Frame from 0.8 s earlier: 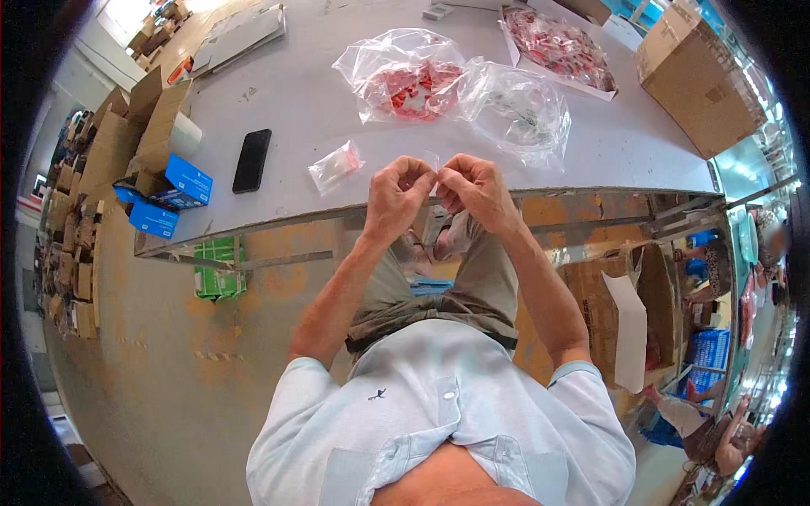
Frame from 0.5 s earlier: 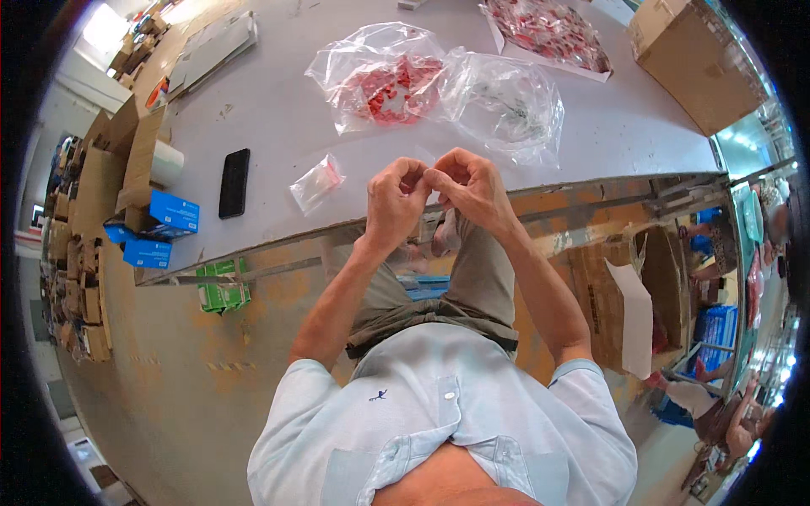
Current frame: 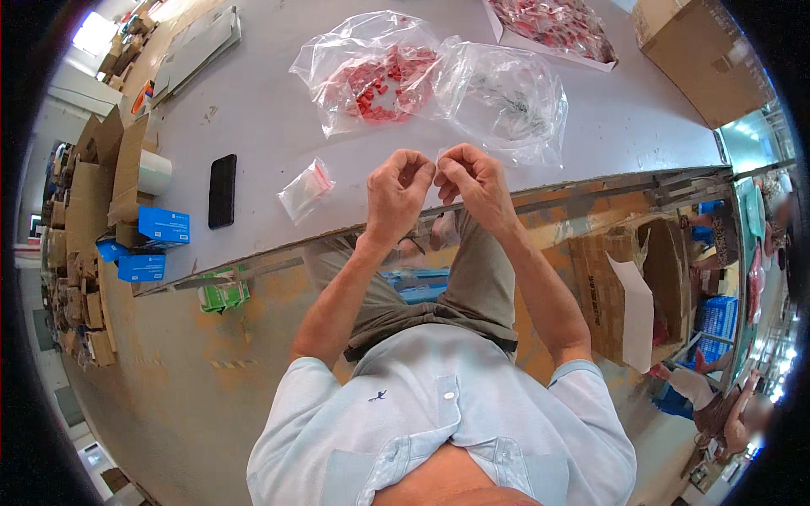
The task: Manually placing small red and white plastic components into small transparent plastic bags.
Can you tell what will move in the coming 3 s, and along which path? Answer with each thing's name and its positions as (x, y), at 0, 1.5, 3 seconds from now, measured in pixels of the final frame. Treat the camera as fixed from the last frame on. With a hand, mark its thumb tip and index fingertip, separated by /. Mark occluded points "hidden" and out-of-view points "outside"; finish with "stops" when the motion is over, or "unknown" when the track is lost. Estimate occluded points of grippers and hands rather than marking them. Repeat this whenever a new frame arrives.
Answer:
small transparent plastic bag: (437, 163) (439, 159) (416, 160)
right hand: (445, 159)/(440, 166) (444, 170)/(446, 174) (527, 99)/(515, 93)

